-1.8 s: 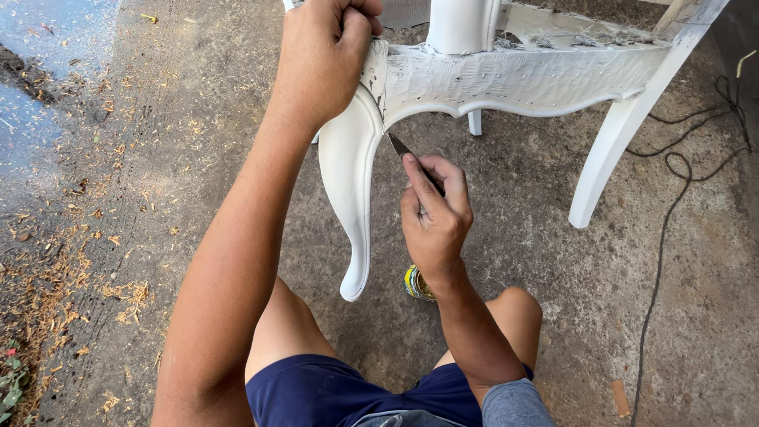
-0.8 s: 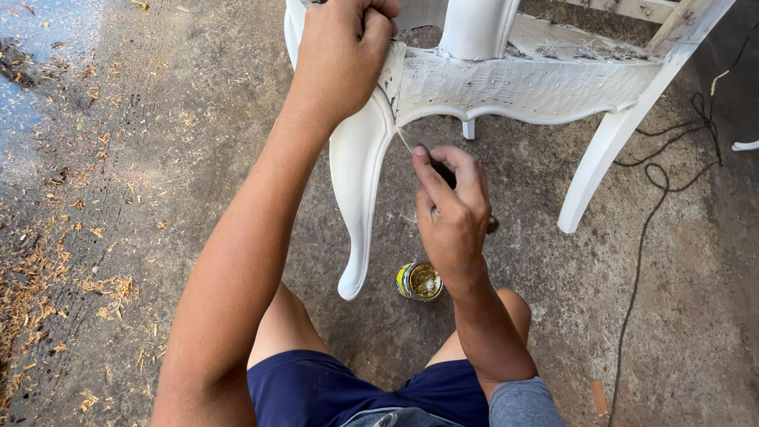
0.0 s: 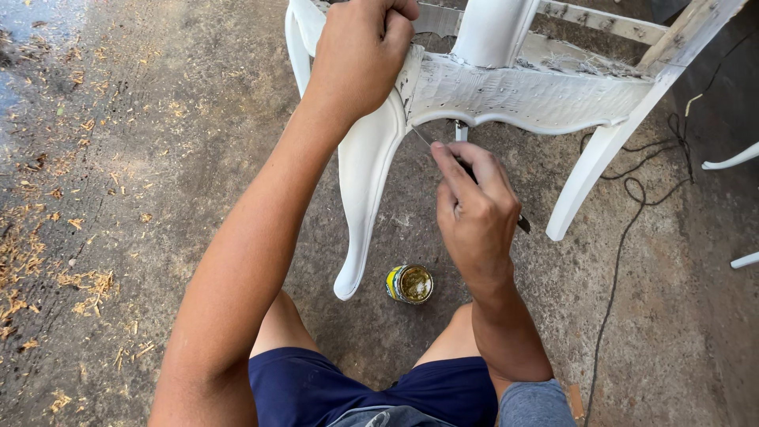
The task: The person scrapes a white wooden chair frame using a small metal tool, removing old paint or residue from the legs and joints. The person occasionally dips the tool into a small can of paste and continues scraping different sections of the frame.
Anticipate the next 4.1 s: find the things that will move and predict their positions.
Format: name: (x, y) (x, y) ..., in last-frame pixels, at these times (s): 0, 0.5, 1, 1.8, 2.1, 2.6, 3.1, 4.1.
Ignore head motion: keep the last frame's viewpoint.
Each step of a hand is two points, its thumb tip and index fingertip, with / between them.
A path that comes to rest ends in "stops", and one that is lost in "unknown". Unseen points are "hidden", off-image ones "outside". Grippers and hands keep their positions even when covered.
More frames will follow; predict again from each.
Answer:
small metal scraper blade: (467, 174) (489, 174) (485, 167) (492, 161) (487, 166) (486, 163) (494, 152) (465, 170)
left hand: (397, 17)/(408, 11) (391, 14)/(402, 9) (394, 15)/(402, 14) (396, 18)/(404, 19) (396, 12)/(402, 11) (396, 11)/(403, 12) (401, 3)/(404, 2) (392, 7)/(405, 5)
right hand: (445, 175)/(435, 146) (440, 167)/(431, 142) (440, 164)/(426, 140) (441, 150)/(423, 131) (442, 159)/(424, 133) (439, 156)/(424, 132) (441, 150)/(425, 129) (448, 168)/(438, 143)

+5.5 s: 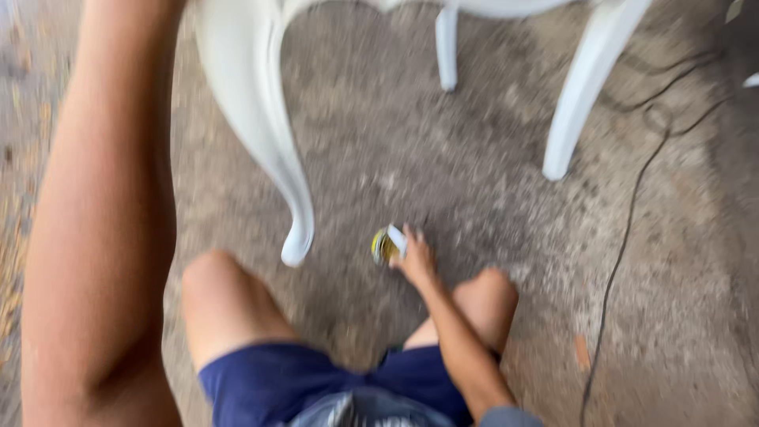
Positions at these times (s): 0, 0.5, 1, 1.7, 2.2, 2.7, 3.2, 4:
small metal scraper blade: (410, 254) (415, 256) (415, 255) (352, 265) (358, 266) (376, 256) (388, 253) (393, 253)
yellow and green putty can: (387, 247) (391, 250) (393, 249) (328, 272) (336, 268) (346, 266) (354, 264) (355, 267)
round metal can lid: (393, 248) (394, 250) (395, 247) (351, 267) (360, 265) (376, 264) (383, 262) (383, 263)
right hand: (391, 262)/(408, 223) (390, 274)/(411, 228) (388, 270)/(408, 224) (321, 296)/(337, 230) (330, 294)/(351, 234) (344, 285)/(372, 230) (354, 279)/(381, 228) (364, 287)/(385, 229)

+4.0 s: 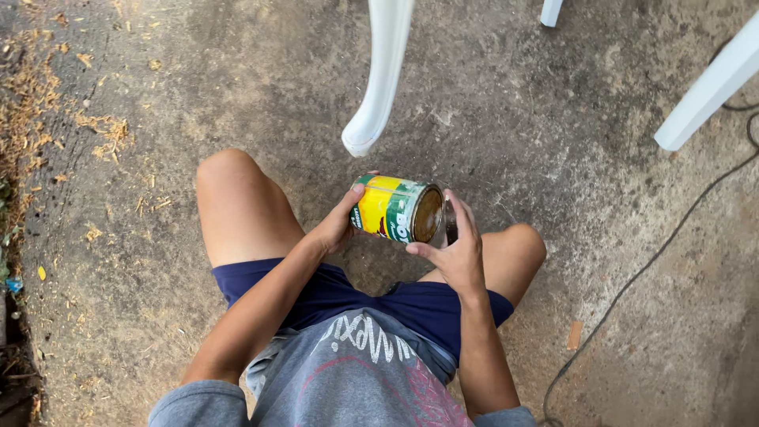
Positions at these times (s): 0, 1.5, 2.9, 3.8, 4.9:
small metal scraper blade: (449, 223) hidden (449, 243) (426, 191) (433, 170)
yellow and green putty can: (395, 210) (371, 211) (358, 197) (276, 105) (283, 108)
round metal can lid: (427, 216) (461, 194) hidden hidden hidden
left hand: (360, 184)/(378, 175) (356, 168)/(400, 169) (305, 180)/(329, 161) (221, 118)/(267, 94) (228, 116)/(272, 93)
right hand: (406, 249)/(449, 192) (477, 212)/(472, 175) (438, 239)/(431, 224) (409, 189)/(390, 180) (423, 176)/(404, 170)

